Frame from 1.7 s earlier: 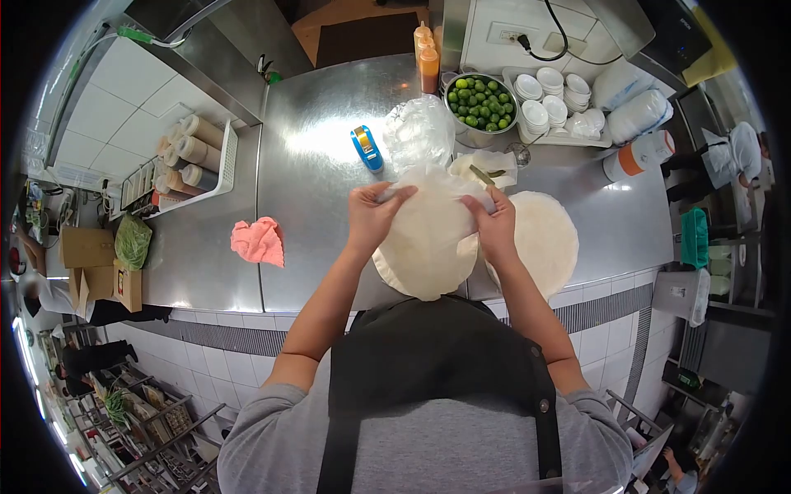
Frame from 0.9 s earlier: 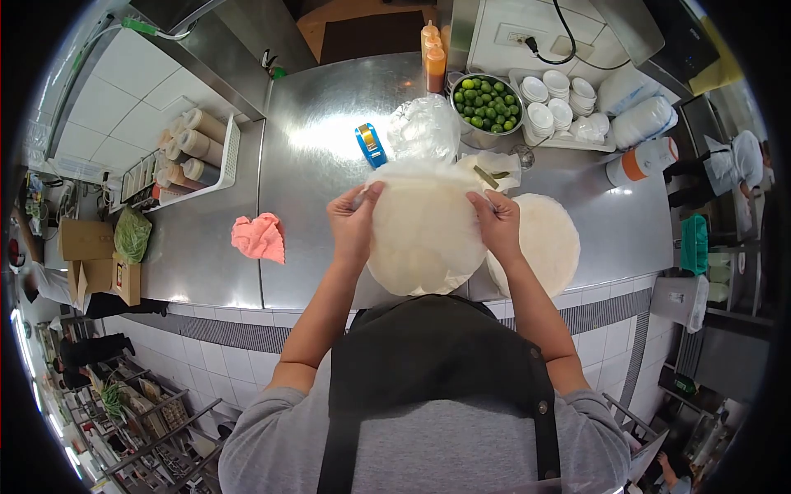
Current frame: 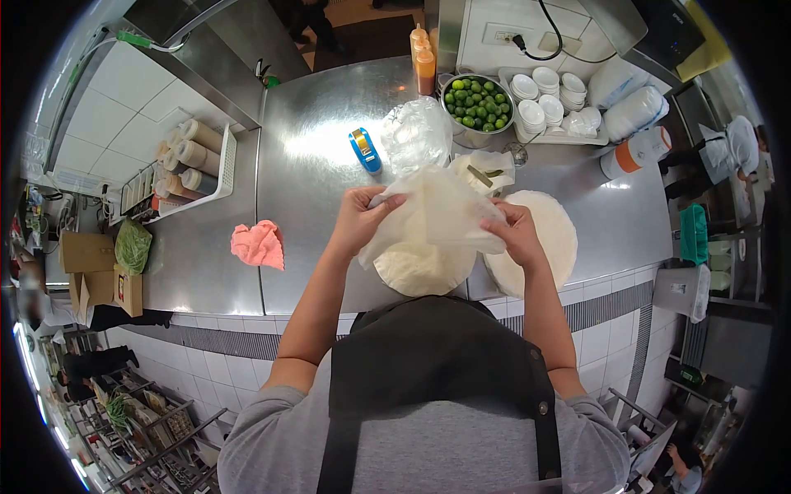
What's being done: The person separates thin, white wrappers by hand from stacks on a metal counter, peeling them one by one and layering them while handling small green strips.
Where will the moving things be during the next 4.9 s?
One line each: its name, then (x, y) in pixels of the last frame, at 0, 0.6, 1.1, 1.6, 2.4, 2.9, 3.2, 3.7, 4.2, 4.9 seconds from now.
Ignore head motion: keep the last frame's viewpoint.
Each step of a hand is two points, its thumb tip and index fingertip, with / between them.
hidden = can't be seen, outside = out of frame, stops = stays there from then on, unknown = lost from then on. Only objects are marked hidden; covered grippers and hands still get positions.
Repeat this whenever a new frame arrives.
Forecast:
thin white round wrapper: (445, 215) (425, 233) (491, 205) (582, 233) (528, 239) (528, 243) stops
thin white round wrapper: hidden hidden (356, 195) (279, 210) (340, 210) (372, 215) (380, 223) (406, 230) (425, 232) (436, 236)
left hand: (404, 200)/(405, 200) (386, 203)/(388, 203) (297, 169)/(302, 168) (271, 178)/(275, 176) (335, 177)/(337, 172) (358, 181)/(360, 177) (379, 188)/(383, 183) (394, 215)/(400, 212) (413, 219)/(426, 219) (432, 238)/(437, 224)
right hand: (485, 213)/(488, 214) (442, 210)/(445, 210) (530, 194)/(531, 200) (598, 199)/(599, 198) (559, 248)/(572, 236) (553, 282)/(569, 252) (550, 255)/(581, 232) (485, 227)/(511, 197) (422, 236)/(429, 222) (437, 228)/(438, 230)

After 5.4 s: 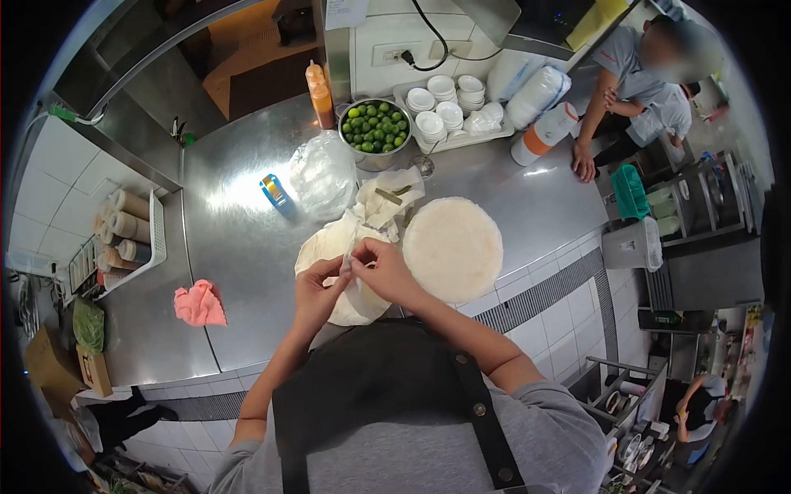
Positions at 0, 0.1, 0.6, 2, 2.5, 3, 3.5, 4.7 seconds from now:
thin white round wrapper: (351, 259) (349, 261) (328, 253) (350, 273) (353, 279) (351, 275) (341, 270) (353, 269)
left hand: (349, 273)/(349, 258) (349, 272)/(347, 258) (314, 241)/(322, 248) (329, 234)/(324, 238) (342, 243)/(331, 246) (325, 254)/(321, 248) (340, 252)/(325, 240) (323, 243)/(323, 236)
right hand: (350, 262)/(353, 261) (347, 263)/(353, 262) (332, 248)/(336, 252) (354, 237)/(360, 231) (347, 248)/(351, 235) (366, 245)/(369, 239) (341, 269)/(356, 265) (362, 242)/(369, 237)

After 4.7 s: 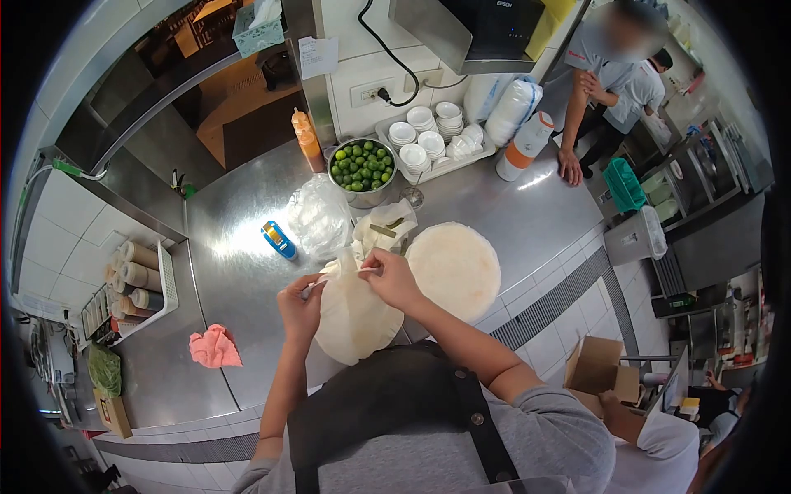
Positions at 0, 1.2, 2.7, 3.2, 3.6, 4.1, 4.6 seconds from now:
thin white round wrapper: (353, 303) (354, 304) (353, 275) (401, 272) (463, 230) (451, 272) (447, 275)
thin white round wrapper: hidden hidden (235, 307) (352, 311) stops
left hand: (323, 281)/(322, 275) (333, 286)/(332, 279) (225, 275)/(228, 280) (408, 240)/(414, 233) (432, 265)/(442, 253) (426, 315)/(435, 302) (410, 333)/(413, 310)
right hand: (360, 276)/(366, 271) (363, 280)/(362, 273) (374, 263)/(375, 253) (430, 252)/(426, 231) (511, 248)/(506, 239) (498, 285)/(487, 283) (433, 271)/(444, 239)

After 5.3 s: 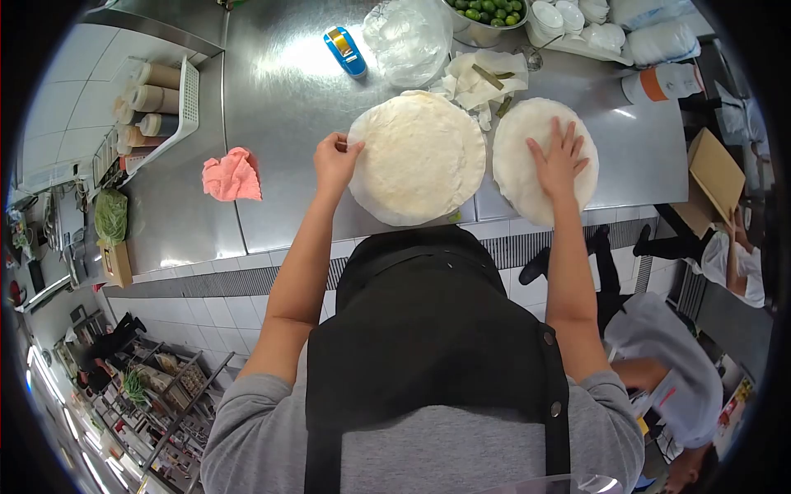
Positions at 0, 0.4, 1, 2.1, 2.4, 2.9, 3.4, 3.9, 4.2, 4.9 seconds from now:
thin white round wrapper: (414, 161) (396, 162) (430, 147) (429, 146) (426, 143) (427, 143) (424, 143) (431, 141) (429, 138) (435, 147)
left hand: (361, 144)/(346, 136) (384, 160)/(383, 139) (422, 134)/(423, 126) (427, 142)/(425, 143) (421, 141)/(424, 138) (419, 148)/(419, 152) (420, 130)/(416, 128) (414, 123)/(415, 121) (389, 118)/(395, 117) (411, 104)/(410, 107)
right hand: (527, 142)/(554, 119) (413, 164)/(410, 143) (436, 132)/(430, 132) (433, 136)/(430, 145) (432, 135)/(429, 142) (433, 140)/(440, 142) (429, 134)/(429, 132) (448, 133)/(448, 134) (458, 116)/(469, 125) (489, 124)/(501, 138)

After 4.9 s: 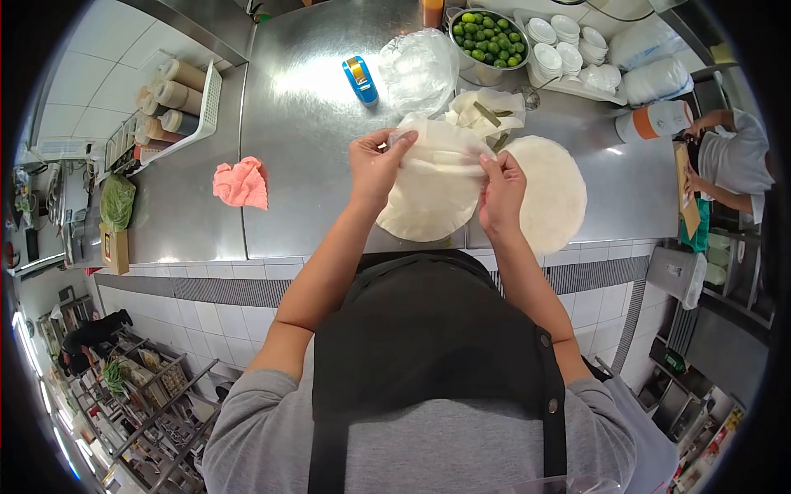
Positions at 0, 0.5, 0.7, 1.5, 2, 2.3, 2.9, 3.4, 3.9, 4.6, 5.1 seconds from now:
left hand: (414, 135)/(413, 138) (421, 146)/(424, 146) (416, 145)/(408, 140) (438, 160)/(438, 153) (417, 179)/(415, 170) (430, 178)/(420, 164) (435, 166)/(436, 161) (438, 168)/(425, 150) (430, 151)/(427, 153) (438, 161)/(432, 145) (424, 154)/(419, 144)
right hand: (482, 157)/(492, 170) (455, 150)/(463, 165) (449, 154)/(452, 163) (436, 164)/(455, 157) (463, 157)/(464, 152) (450, 163)/(454, 167) (446, 158)/(455, 169) (446, 160)/(457, 181) (444, 163)/(460, 178) (436, 160)/(452, 171) (444, 160)/(450, 158)

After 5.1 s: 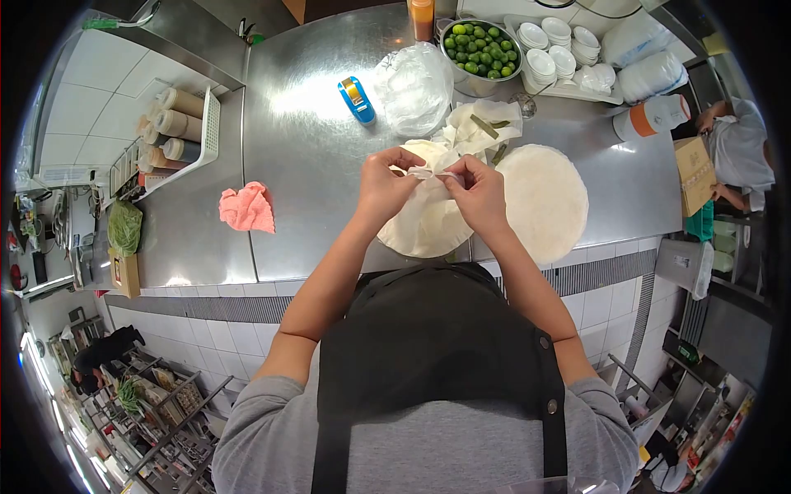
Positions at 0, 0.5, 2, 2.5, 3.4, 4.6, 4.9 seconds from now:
thin white round wrapper: (425, 198) (426, 189) (438, 182) (437, 163) (405, 159) (365, 152) (377, 158)
thin white round wrapper: hidden hidden (445, 182) (450, 160) (494, 167) (552, 188) (538, 202)
left hand: (424, 175)/(418, 165) (422, 173)/(418, 168) (419, 162)/(402, 180) (395, 156)/(381, 154) (371, 155)/(380, 135) (366, 168)/(339, 102) (378, 171)/(358, 103)
right hand: (444, 180)/(449, 177) (440, 173)/(442, 166) (471, 179)/(476, 180) (480, 154)/(479, 145) (522, 156)/(521, 153) (601, 157)/(590, 153) (588, 192)/(584, 198)

